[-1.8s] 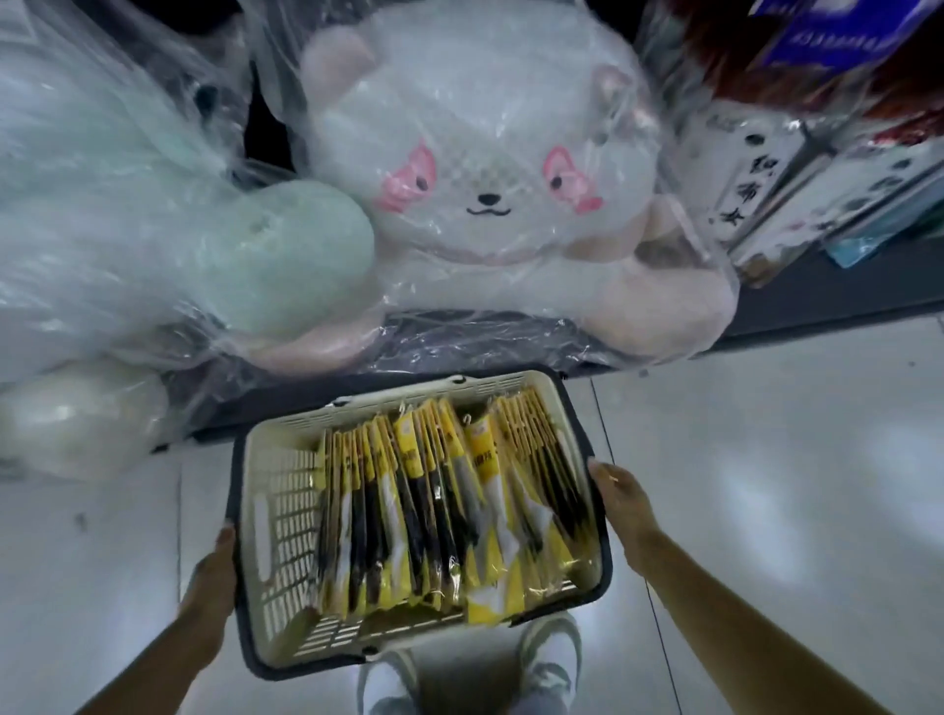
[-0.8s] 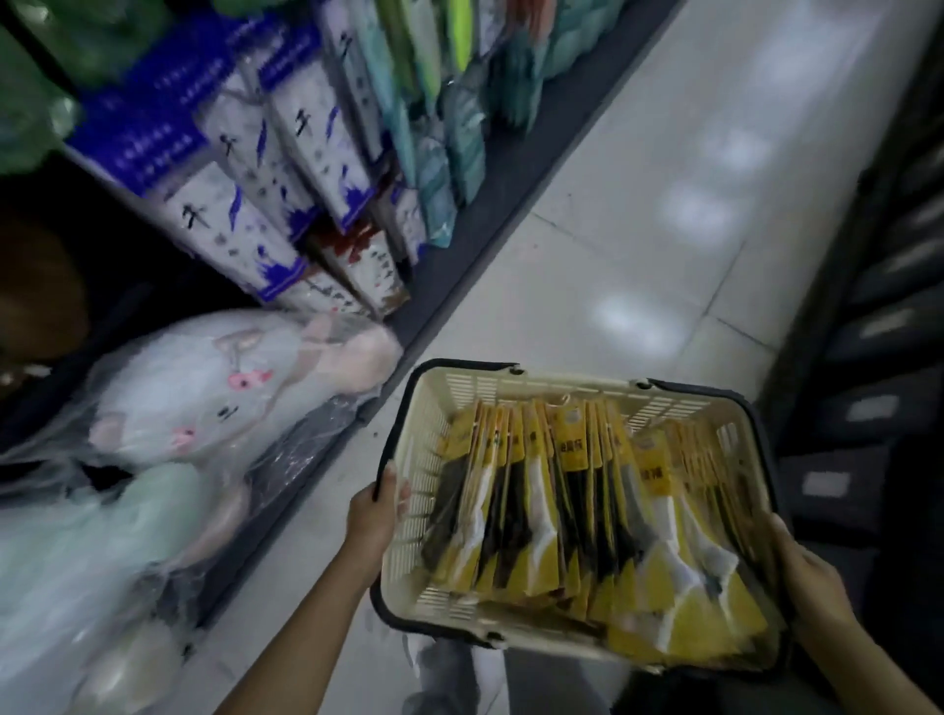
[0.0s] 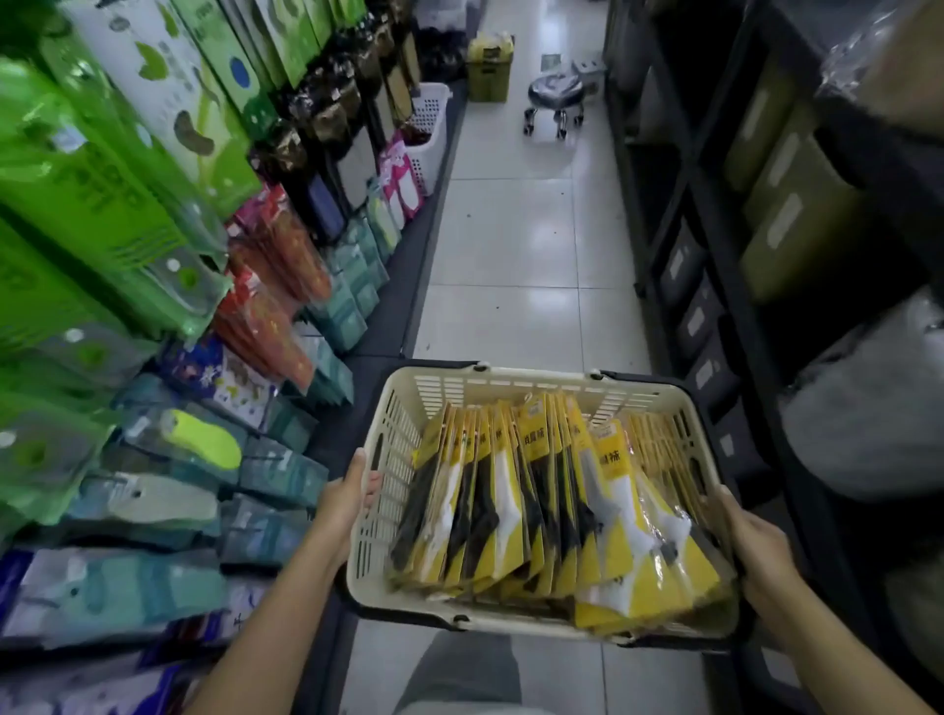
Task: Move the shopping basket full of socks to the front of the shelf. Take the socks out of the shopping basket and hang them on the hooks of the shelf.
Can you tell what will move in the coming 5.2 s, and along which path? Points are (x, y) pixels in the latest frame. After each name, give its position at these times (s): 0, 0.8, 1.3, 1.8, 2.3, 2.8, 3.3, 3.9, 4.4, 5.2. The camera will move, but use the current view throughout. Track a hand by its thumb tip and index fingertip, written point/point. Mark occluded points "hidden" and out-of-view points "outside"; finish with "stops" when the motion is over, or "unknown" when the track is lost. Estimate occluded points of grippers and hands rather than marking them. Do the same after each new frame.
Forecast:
beige shopping basket of socks: (543, 501) (552, 156) (547, 56) (555, 0) outside outside outside (481, 45) (487, 97) (491, 96)
left hand: (366, 447)/(386, 475) (449, 131)/(460, 161) (471, 26)/(478, 52) outside/(498, 6) outside outside outside (478, 51)/(485, 53) (480, 107)/(489, 113) (479, 88)/(478, 103)
right hand: (711, 488)/(697, 507) (648, 120)/(643, 134) (624, 29)/(619, 45) outside outside outside outside (468, 25)/(473, 34) (474, 77)/(481, 85) (476, 97)/(468, 104)

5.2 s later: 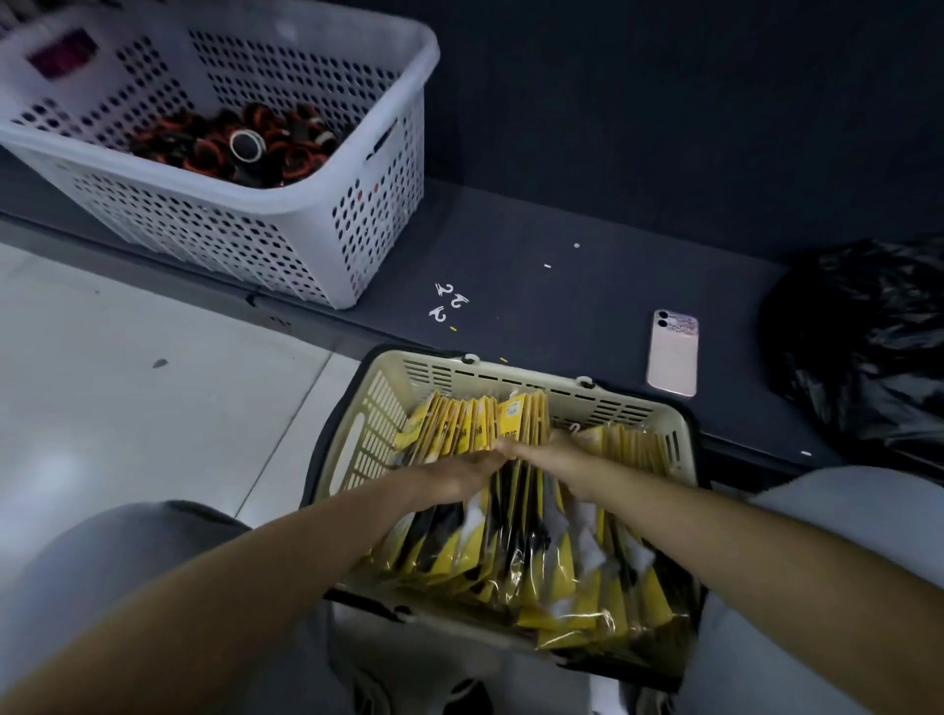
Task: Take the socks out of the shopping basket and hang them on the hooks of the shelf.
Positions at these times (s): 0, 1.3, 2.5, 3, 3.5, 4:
yellow pack of black socks: hidden (403, 68) outside outside outside outside
left hand: (511, 445)/(499, 450) (360, 19)/outside outside outside outside outside
right hand: (495, 434)/(548, 426) outside outside outside outside outside

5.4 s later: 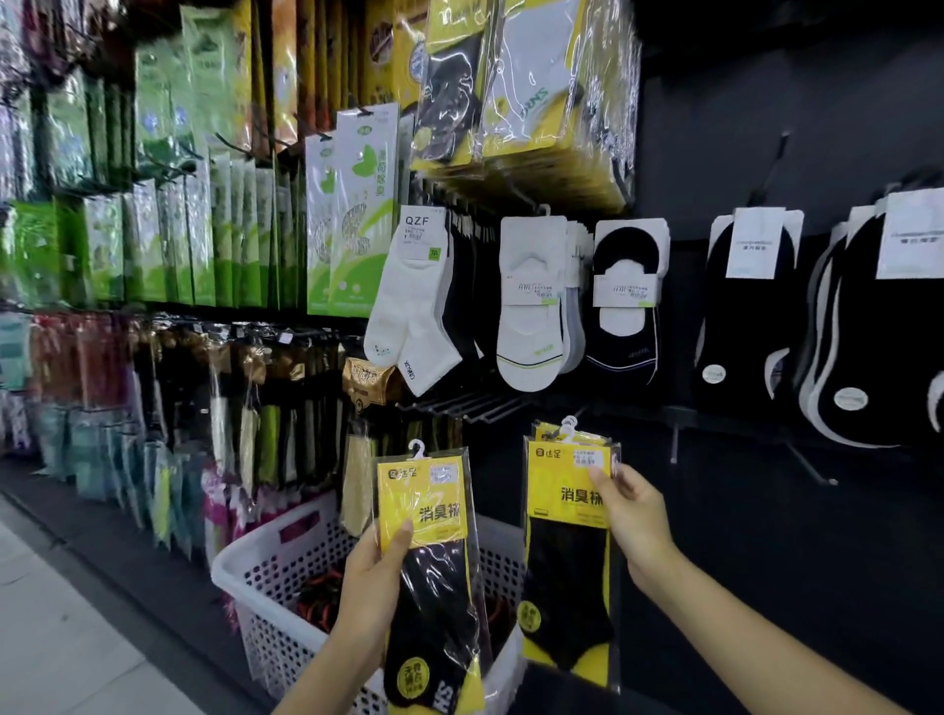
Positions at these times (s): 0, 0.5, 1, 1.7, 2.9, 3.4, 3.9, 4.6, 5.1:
yellow pack of black socks: (568, 557) (568, 527) (565, 503) hidden hidden hidden hidden hidden hidden
yellow pack of black socks with white lettering: (432, 582) (443, 577) (501, 596) (564, 555) (583, 474) stops
yellow pack of black socks with orange lettering: hidden hidden hidden hidden hidden hidden hidden outside (632, 642)
yellow pack of white socks: hidden hidden hidden hidden hidden hidden hidden outside (512, 586)
left hand: (411, 517)/(416, 505) (421, 516)/(429, 504) (485, 532)/(495, 518) (538, 507)/(517, 481) outside/(610, 700) outside outside outside (453, 589)/(446, 565)
right hand: (591, 470)/(580, 466) (587, 458)/(593, 466) (570, 502)/(553, 514) (575, 480)/(572, 474) outside outside outside outside (639, 595)/(623, 585)

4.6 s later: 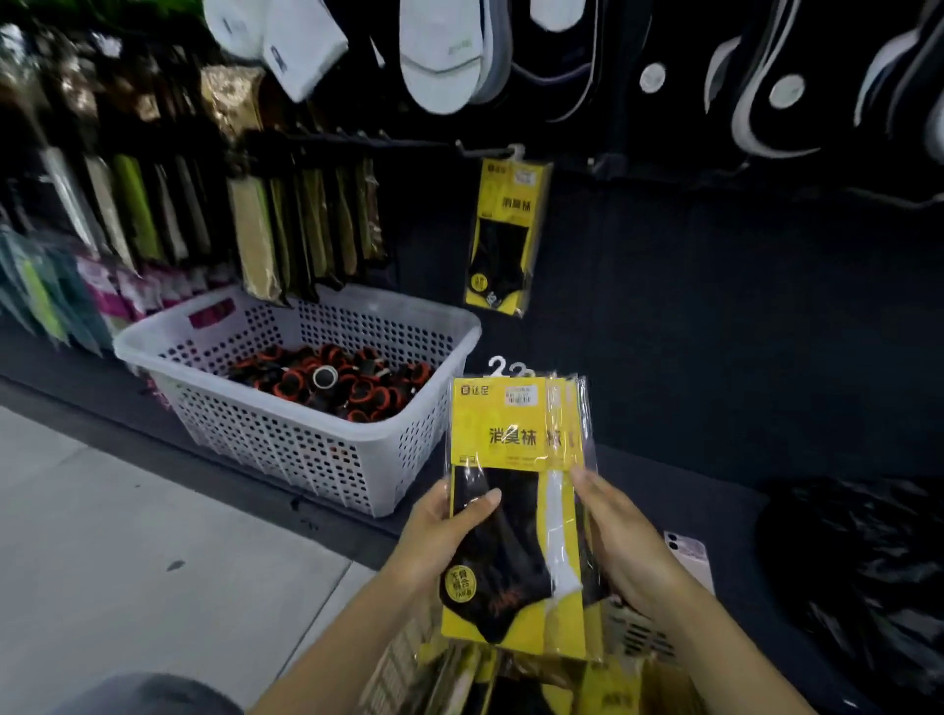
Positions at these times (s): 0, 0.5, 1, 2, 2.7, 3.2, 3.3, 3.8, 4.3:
yellow pack of black socks with orange lettering: (501, 509) (535, 362) (500, 302) hidden (526, 237) stops
yellow pack of white socks: (562, 516) (434, 345) (424, 324) (504, 309) (496, 271) stops
yellow pack of black socks with orange lettering: hidden (367, 337) (358, 317) (367, 333) (414, 343) (470, 303) (463, 309) (476, 273) (465, 252)
left hand: (497, 497)/(494, 484) (351, 298)/(343, 282) (326, 267)/(326, 258) (341, 293)/(338, 276) (393, 304)/(395, 294) (423, 226)/(416, 216) (417, 229)/(416, 222) (453, 296)/(453, 285) (540, 653)/(537, 649)
right hand: (571, 466)/(545, 468) (538, 295)/(525, 288) (493, 234)/(488, 236) (504, 224)/(492, 220) (461, 260)/(453, 267) (490, 218)/(488, 239) (482, 222)/(478, 233) (512, 293)/(513, 301) (650, 653)/(655, 652)

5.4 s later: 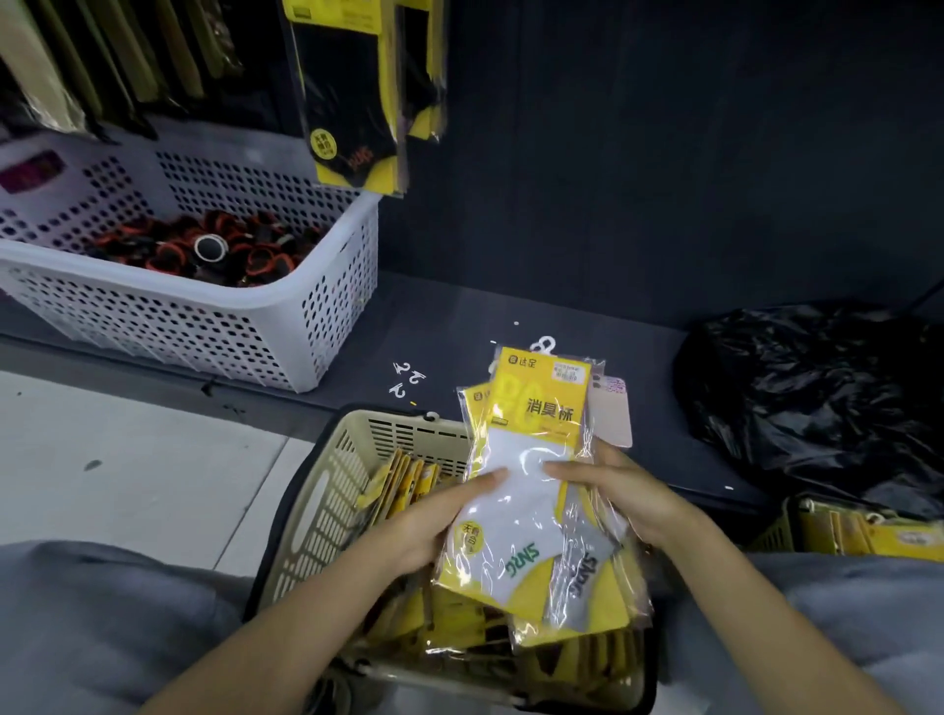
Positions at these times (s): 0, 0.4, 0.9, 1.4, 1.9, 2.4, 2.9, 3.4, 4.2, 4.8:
yellow pack of white socks with green lettering: (516, 484) (470, 411) (441, 354) (365, 111) (341, 71) outside outside hidden hidden hidden
yellow pack of gray socks: (583, 553) (414, 379) (352, 367) (110, 126) (79, 55) (173, 117) (221, 139) (357, 89) (368, 18) outside
yellow pack of charcoal socks: hidden hidden hidden hidden hidden hidden hidden (151, 109) (244, 140) (336, 167)
yellow pack of black socks with orange lettering: hidden (421, 292) (341, 180) outside outside outside outside outside outside outside
left hand: (509, 478)/(520, 486) (460, 426)/(449, 392) (339, 303)/(366, 300) outside outside (69, 16)/(101, 43) outside/(136, 19) outside/(67, 25) (173, 38)/(187, 59) (184, 46)/(222, 66)
right hand: (543, 471)/(536, 439) (495, 404)/(515, 374) (463, 315)/(462, 305) (390, 8)/(375, 22) outside/(368, 57) (362, 46)/(363, 56) (227, 49)/(231, 73) outside (387, 41)/(394, 56) (349, 54)/(355, 53)

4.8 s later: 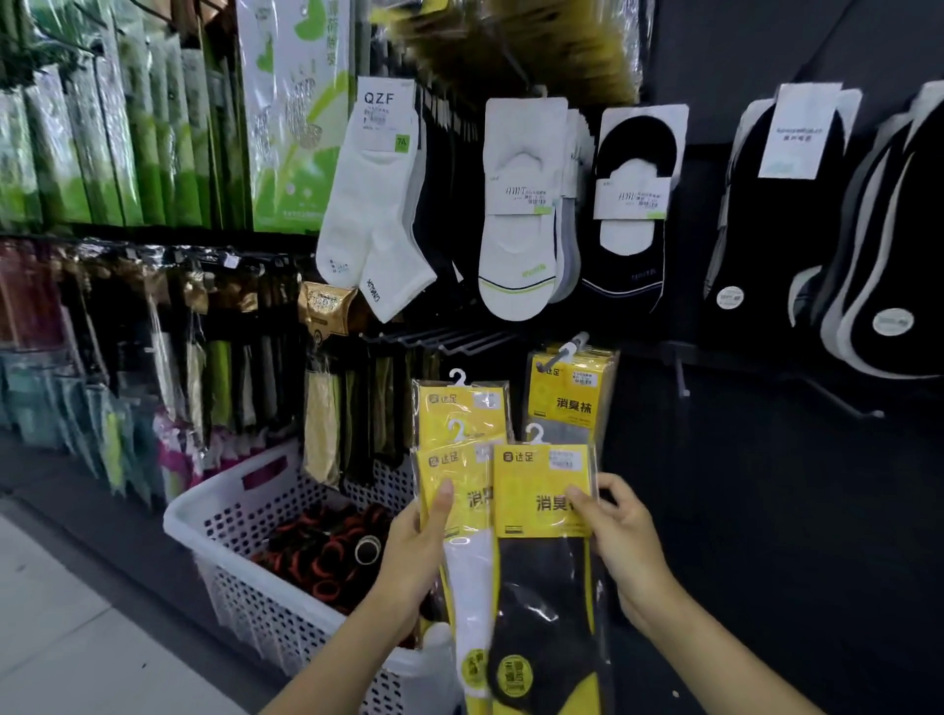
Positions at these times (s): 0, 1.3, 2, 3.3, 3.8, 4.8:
yellow pack of charcoal socks: (546, 582) (556, 433) hidden hidden hidden hidden
yellow pack of white socks with green lettering: (465, 568) (477, 600) (552, 495) hidden hidden hidden
yellow pack of black socks with orange lettering: (462, 416) (438, 448) (412, 490) (545, 482) (554, 479) (563, 433)
left hand: (450, 484)/(470, 494) (479, 497)/(461, 473) (406, 463)/(386, 490) (515, 441)/(506, 414) (540, 421)/(522, 399) (554, 488)/(532, 462)
right hand: (566, 488)/(568, 483) (520, 489)/(516, 485) (566, 386)/(572, 390) (574, 404)/(570, 407) (584, 422)/(582, 417) (613, 495)/(620, 486)

